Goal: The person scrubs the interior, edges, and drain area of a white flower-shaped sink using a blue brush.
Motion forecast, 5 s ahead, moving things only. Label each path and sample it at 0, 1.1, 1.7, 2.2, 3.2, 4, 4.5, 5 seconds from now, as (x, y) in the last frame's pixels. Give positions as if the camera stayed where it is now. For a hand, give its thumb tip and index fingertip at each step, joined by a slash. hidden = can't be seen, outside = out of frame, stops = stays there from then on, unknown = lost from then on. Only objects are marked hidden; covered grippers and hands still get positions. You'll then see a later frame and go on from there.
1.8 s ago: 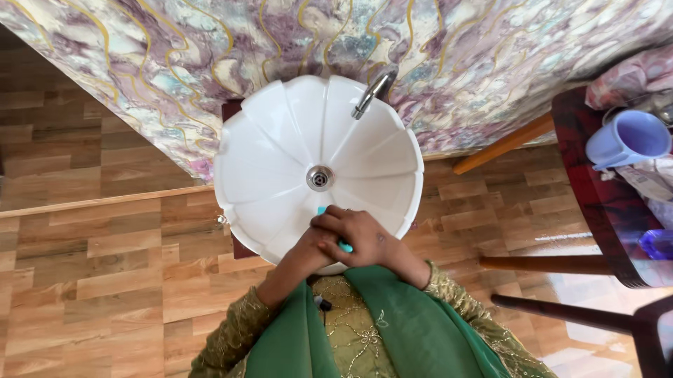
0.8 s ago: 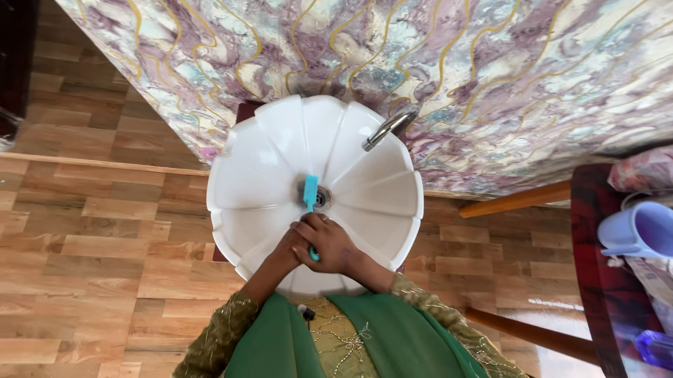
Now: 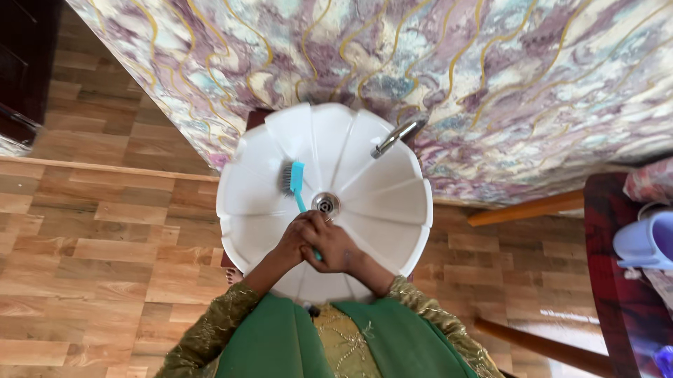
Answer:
blue scrub brush: (301, 205) (286, 223) (285, 171) (284, 183) (290, 233) (286, 222) (282, 252) (284, 253)
left hand: (324, 243)/(327, 228) (307, 261)/(314, 244) (322, 217)/(325, 200) (314, 215)/(316, 208) (309, 254)/(311, 247) (316, 242)/(318, 234) (309, 272)/(313, 263) (310, 274)/(313, 259)
right hand: (305, 248)/(297, 224) (298, 276)/(282, 245) (303, 222)/(285, 191) (323, 227)/(291, 201) (320, 274)/(293, 239) (326, 257)/(298, 223) (338, 280)/(298, 246) (334, 286)/(293, 253)

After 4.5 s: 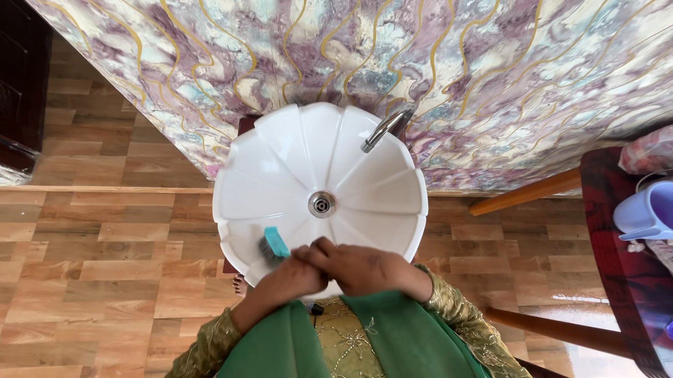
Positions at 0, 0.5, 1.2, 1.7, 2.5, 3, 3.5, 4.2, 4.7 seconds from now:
blue scrub brush: (288, 255) (290, 255) (288, 237) (281, 256) (281, 238) (297, 230) (299, 219) (327, 239) (333, 223)
left hand: (317, 272)/(320, 263) (319, 274)/(320, 260) (320, 249)/(317, 242) (314, 272)/(314, 261) (314, 253)/(320, 237) (324, 259)/(329, 246) (324, 246)/(328, 234) (337, 276)/(341, 258) (334, 251)/(337, 236)
right hand: (345, 277)/(302, 247) (341, 283)/(298, 255) (331, 262)/(300, 231) (334, 278)/(298, 246) (333, 255)/(295, 224) (330, 265)/(299, 238) (325, 258)/(296, 226) (346, 279)/(313, 253) (331, 265)/(307, 234)

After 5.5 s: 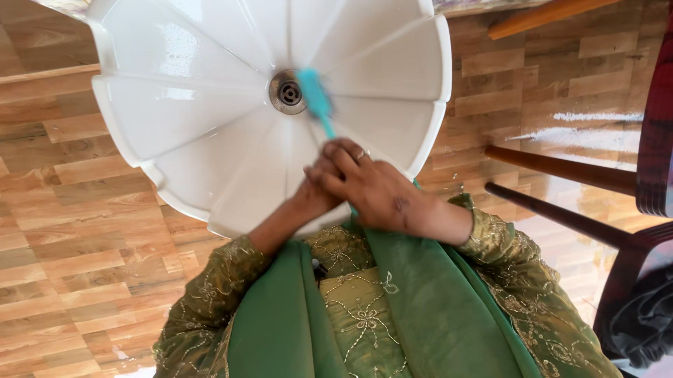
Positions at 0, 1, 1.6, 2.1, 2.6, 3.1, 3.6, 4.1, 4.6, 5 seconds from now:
blue scrub brush: (330, 134) (337, 100) (333, 84) (320, 114) (293, 117) (262, 110) (290, 138) (337, 177) (354, 165) (358, 168)
left hand: (357, 180)/(359, 163) (357, 171)/(367, 148) (343, 145)/(350, 127) (331, 149)/(337, 129) (314, 136)/(314, 122) (297, 131)/(296, 122) (324, 146)/(318, 139) (349, 185)/(349, 171) (350, 164)/(348, 151) (358, 170)/(359, 157)
right hand: (353, 213)/(309, 168) (331, 169)/(308, 136) (326, 159)/(298, 127) (338, 174)/(305, 153) (332, 162)/(303, 149) (315, 168)/(279, 150) (356, 188)/(315, 172) (387, 225)/(344, 201) (389, 220)/(355, 192) (390, 215)/(358, 189)

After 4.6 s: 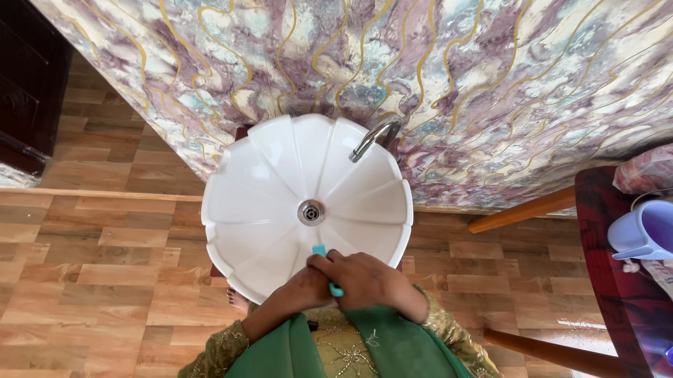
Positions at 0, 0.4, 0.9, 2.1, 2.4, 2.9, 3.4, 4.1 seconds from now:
blue scrub brush: (325, 265) (328, 267) (325, 239) (313, 232) (318, 249) (318, 225) (311, 238) (287, 218)
left hand: (327, 279)/(327, 268) (332, 285)/(335, 273) (332, 261)/(333, 245) (336, 256)/(334, 239) (346, 269)/(346, 253) (335, 260)/(337, 250) (332, 266)/(334, 247) (322, 243)/(324, 230)
right hand: (339, 293)/(315, 260) (341, 292)/(319, 261) (329, 271)/(298, 254) (308, 261)/(304, 251) (320, 265)/(309, 258) (308, 264)/(291, 248) (308, 254)/(293, 240) (304, 266)/(298, 255)

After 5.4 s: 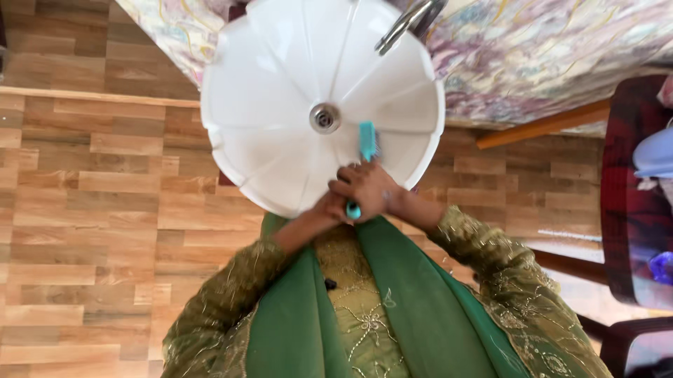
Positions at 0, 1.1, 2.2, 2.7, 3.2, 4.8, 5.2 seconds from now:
blue scrub brush: (365, 163) (316, 75) (298, 111) (295, 119) (305, 150) (278, 142) (308, 136)
left hand: (352, 203)/(354, 182) (343, 127)/(341, 106) (335, 134)/(326, 115) (332, 147)/(325, 128) (347, 183)/(334, 151) (292, 167)/(299, 161) (319, 165)/(320, 152)
right hand: (336, 207)/(337, 183) (325, 154)/(304, 127) (330, 166)/(309, 152) (334, 165)/(313, 153) (335, 189)/(313, 169) (304, 190)/(282, 164) (295, 193)/(284, 160)

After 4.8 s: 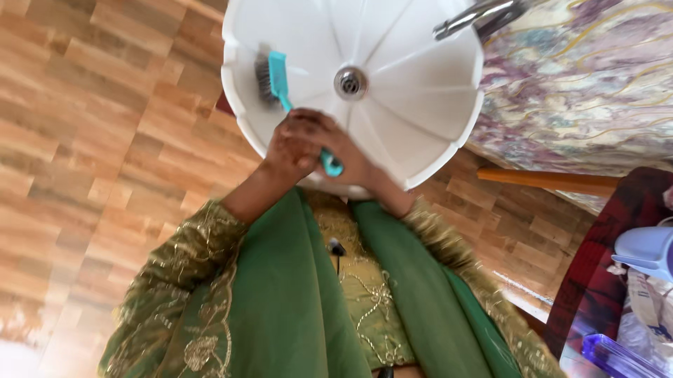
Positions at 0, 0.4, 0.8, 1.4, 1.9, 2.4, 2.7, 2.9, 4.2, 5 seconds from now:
blue scrub brush: (291, 110) (323, 115) (324, 126) (348, 175) (352, 173) (363, 133) (367, 151) (373, 131) (367, 113) (378, 105)
left hand: (296, 138)/(305, 136) (323, 147)/(329, 135) (331, 163)/(336, 151) (352, 192)/(359, 180) (349, 203)/(358, 190) (357, 179)/(363, 168) (361, 186)/(374, 170) (370, 178)/(383, 161) (351, 150)/(365, 139) (365, 148)/(377, 136)
right hand: (301, 170)/(288, 136) (291, 169)/(291, 131) (300, 175)/(296, 143) (340, 212)/(330, 179) (343, 191)/(339, 173) (354, 155)/(352, 131) (363, 155)/(361, 131) (370, 149)/(367, 126) (329, 139)/(334, 114) (355, 147)/(360, 122)

